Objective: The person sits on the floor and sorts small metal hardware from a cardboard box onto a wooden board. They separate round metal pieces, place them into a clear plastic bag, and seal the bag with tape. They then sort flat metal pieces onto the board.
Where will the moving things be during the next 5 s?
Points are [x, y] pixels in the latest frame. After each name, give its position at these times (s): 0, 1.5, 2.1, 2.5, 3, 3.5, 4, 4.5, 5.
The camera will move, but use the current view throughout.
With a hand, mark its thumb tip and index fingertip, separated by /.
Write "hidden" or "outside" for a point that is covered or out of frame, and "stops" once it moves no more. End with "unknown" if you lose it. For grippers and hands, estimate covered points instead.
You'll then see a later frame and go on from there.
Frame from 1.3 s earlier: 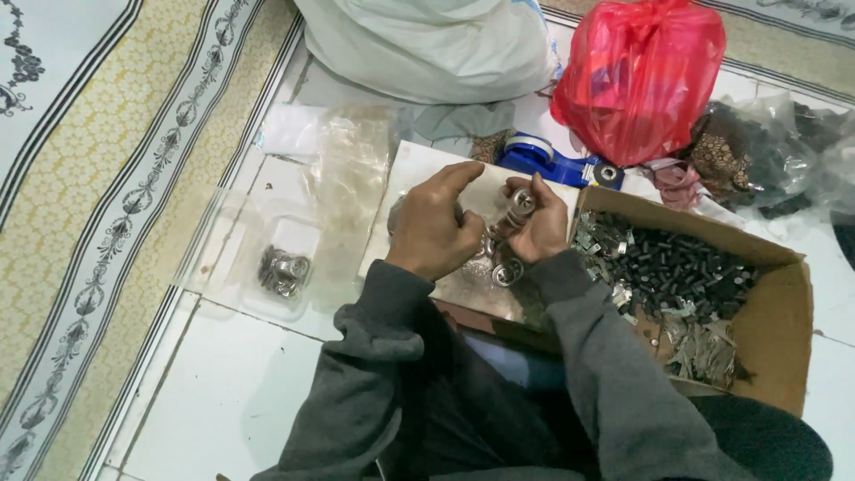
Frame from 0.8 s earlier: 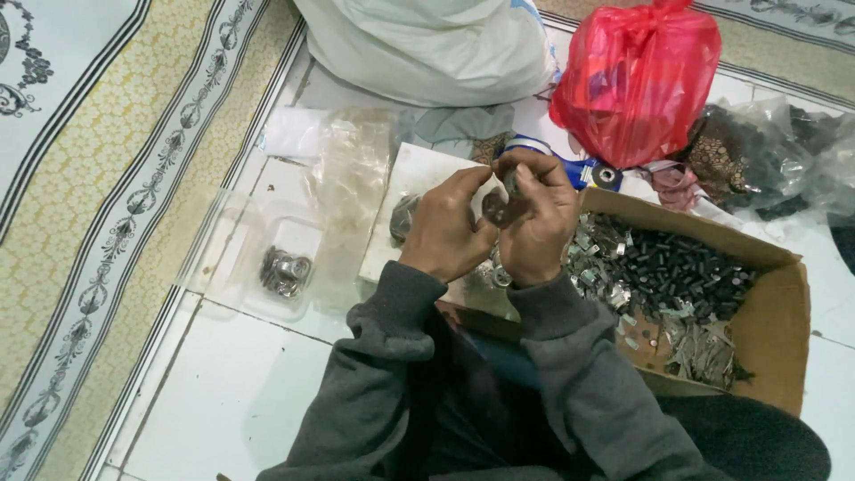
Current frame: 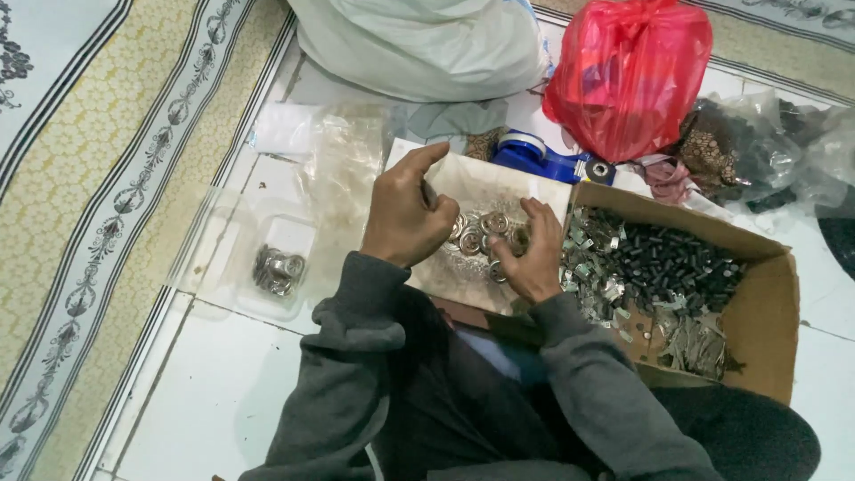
small clear plastic bag: [429, 195] [403, 217] [403, 219] [415, 211] [427, 203] [393, 223] [404, 222] [398, 219] [395, 221]
bunch of round metal pieces: [486, 237] [543, 203] [496, 214] [491, 247] [465, 222] [519, 213] [563, 183] [493, 243] [505, 233]
left hand: [437, 202]/[446, 150] [477, 223]/[492, 170] [484, 220]/[492, 171] [453, 205]/[461, 156] [435, 207]/[445, 160] [454, 216]/[466, 169] [481, 225]/[494, 175] [466, 217]/[474, 163] [427, 195]/[432, 142]
right hand: [490, 237]/[523, 199] [591, 169]/[554, 169] [509, 165]/[510, 169] [544, 164]/[536, 163] [445, 242]/[455, 237] [526, 207]/[520, 191] [592, 152]/[566, 158] [557, 170]/[546, 175] [439, 241]/[449, 220]

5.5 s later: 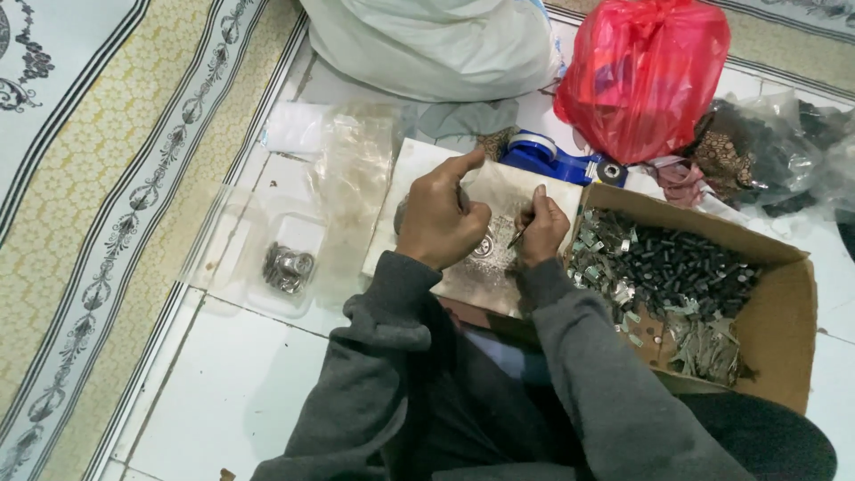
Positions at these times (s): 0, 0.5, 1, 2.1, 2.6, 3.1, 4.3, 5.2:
small clear plastic bag: [402, 218] [413, 217] [414, 214] [421, 179] [431, 182] [449, 194] [399, 175] [426, 183]
bunch of round metal pieces: [521, 223] [555, 214] [506, 261] [517, 253] [499, 247] [529, 190] [479, 239] [486, 243]
left hand: [468, 206]/[479, 156] [485, 217]/[497, 167] [493, 216]/[501, 162] [435, 189]/[441, 140] [445, 195]/[452, 146] [458, 205]/[466, 150] [408, 182]/[418, 134] [437, 193]/[447, 147]
right hand: [542, 188]/[528, 213] [585, 180]/[565, 188] [556, 166]/[533, 175] [540, 260]/[541, 237] [492, 269]/[496, 231] [535, 191]/[533, 172] [474, 254]/[475, 236] [480, 260]/[481, 236]

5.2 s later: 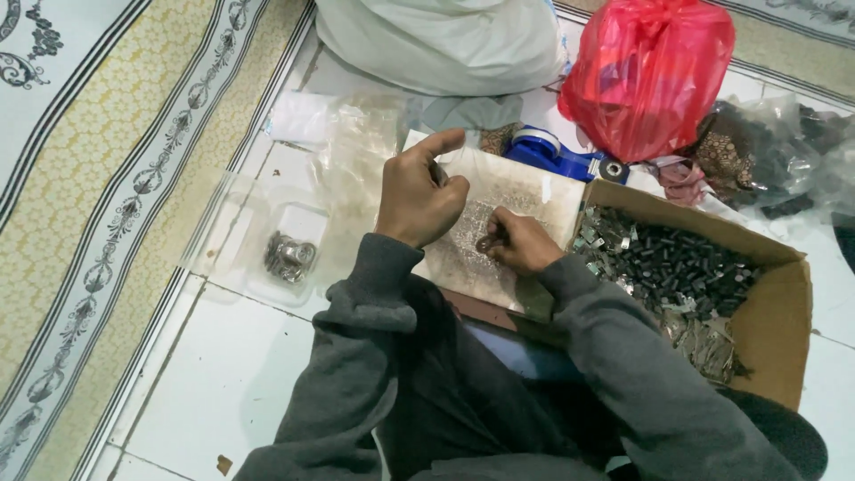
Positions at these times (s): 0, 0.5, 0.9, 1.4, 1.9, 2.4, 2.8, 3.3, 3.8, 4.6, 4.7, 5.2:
small clear plastic bag: [438, 175] [459, 184] [460, 189] [464, 228] [473, 221] [506, 183] [510, 237] [508, 248] [507, 244] [504, 236] [505, 231] [505, 242]
bunch of round metal pieces: [492, 239] [482, 167] [471, 199] [456, 241] [459, 234] [497, 194] [505, 222] [506, 231] [504, 229] [504, 227] [506, 227] [505, 236]
left hand: [449, 186]/[460, 140] [463, 195]/[475, 137] [452, 192]/[482, 137] [460, 204]/[497, 178] [447, 189]/[450, 175] [487, 123]/[475, 150] [493, 305]/[506, 281] [497, 316]/[493, 305] [493, 282]/[490, 273] [498, 275]/[481, 246] [512, 315]/[524, 265] [507, 291]/[504, 288]
right hand: [486, 256]/[488, 232] [479, 183]/[483, 150] [497, 189]/[459, 168] [485, 207]/[492, 206] [526, 218]/[516, 202] [549, 174]/[549, 178] [549, 302]/[548, 268] [529, 307]/[532, 300] [530, 275]/[530, 269] [511, 289]/[509, 276] [512, 290]/[512, 283] [521, 299]/[517, 291]

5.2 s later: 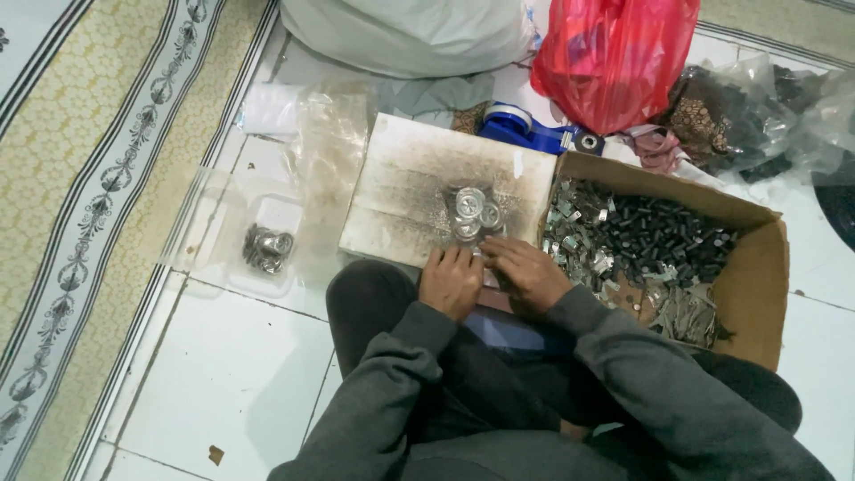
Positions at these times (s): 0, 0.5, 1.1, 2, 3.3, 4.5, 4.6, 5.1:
small clear plastic bag: [472, 216] [481, 234] [480, 225] [475, 224] [479, 206] [493, 221] stops
bunch of round metal pieces: [472, 211] [478, 222] [476, 218] [474, 219] [477, 207] [491, 224] stops
left hand: [478, 266]/[475, 264] [476, 268]/[477, 259] [474, 237]/[459, 235] [458, 225]/[444, 234] [477, 200]/[455, 205] [530, 126]/[539, 106] [527, 126]/[535, 111] [543, 131]/[546, 114]
right hand: [488, 271]/[485, 265] [504, 256]/[497, 247] [507, 231]/[507, 227] [493, 237]/[491, 232] [492, 206]/[514, 192] [559, 131]/[558, 127] [553, 135]/[556, 135] [576, 134]/[583, 141]

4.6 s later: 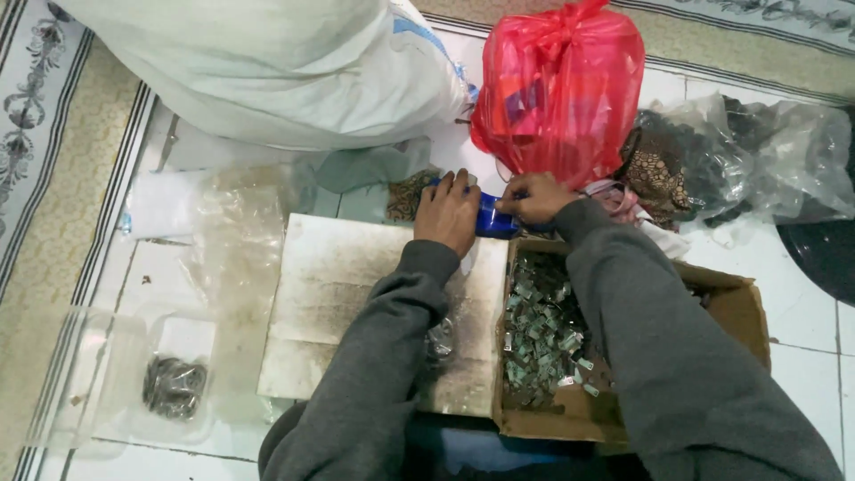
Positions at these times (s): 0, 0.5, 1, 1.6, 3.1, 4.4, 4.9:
strip of clear tape: hidden [521, 214] [525, 219] [519, 215] [491, 232] [460, 295] [448, 316]
left hand: [468, 209]/[475, 190] [485, 215]/[487, 192] [502, 230]/[511, 209] [501, 229]/[511, 211] [494, 220]/[491, 223] [455, 305]/[452, 307] [426, 293]/[424, 296]
right hand: [499, 207]/[502, 205] [525, 211]/[533, 214] [535, 216]/[536, 218] [525, 217]/[527, 219] [503, 253]/[495, 233] [474, 333]/[446, 280] [463, 324]/[462, 314]

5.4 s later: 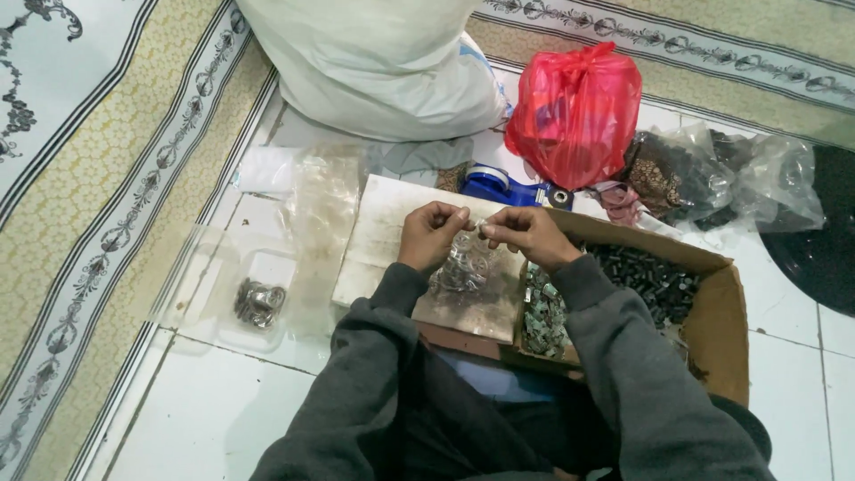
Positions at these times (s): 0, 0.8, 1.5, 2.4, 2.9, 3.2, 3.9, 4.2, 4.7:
strip of clear tape: [476, 226] [468, 233] [469, 256] [478, 267] [476, 265] [475, 262] [466, 265] stops
left hand: [470, 208]/[466, 214] [446, 224]/[436, 223] [463, 270]/[446, 244] [462, 290]/[463, 275] [457, 272]/[448, 270] [456, 270]/[447, 264] stops
right hand: [484, 232]/[482, 227] [488, 238]/[490, 240] [482, 260]/[492, 224] [492, 281]/[495, 257] [491, 267]/[508, 237] [493, 258]/[499, 253] [478, 285]/[486, 274] [480, 271]/[485, 260] [475, 271]/[482, 265]

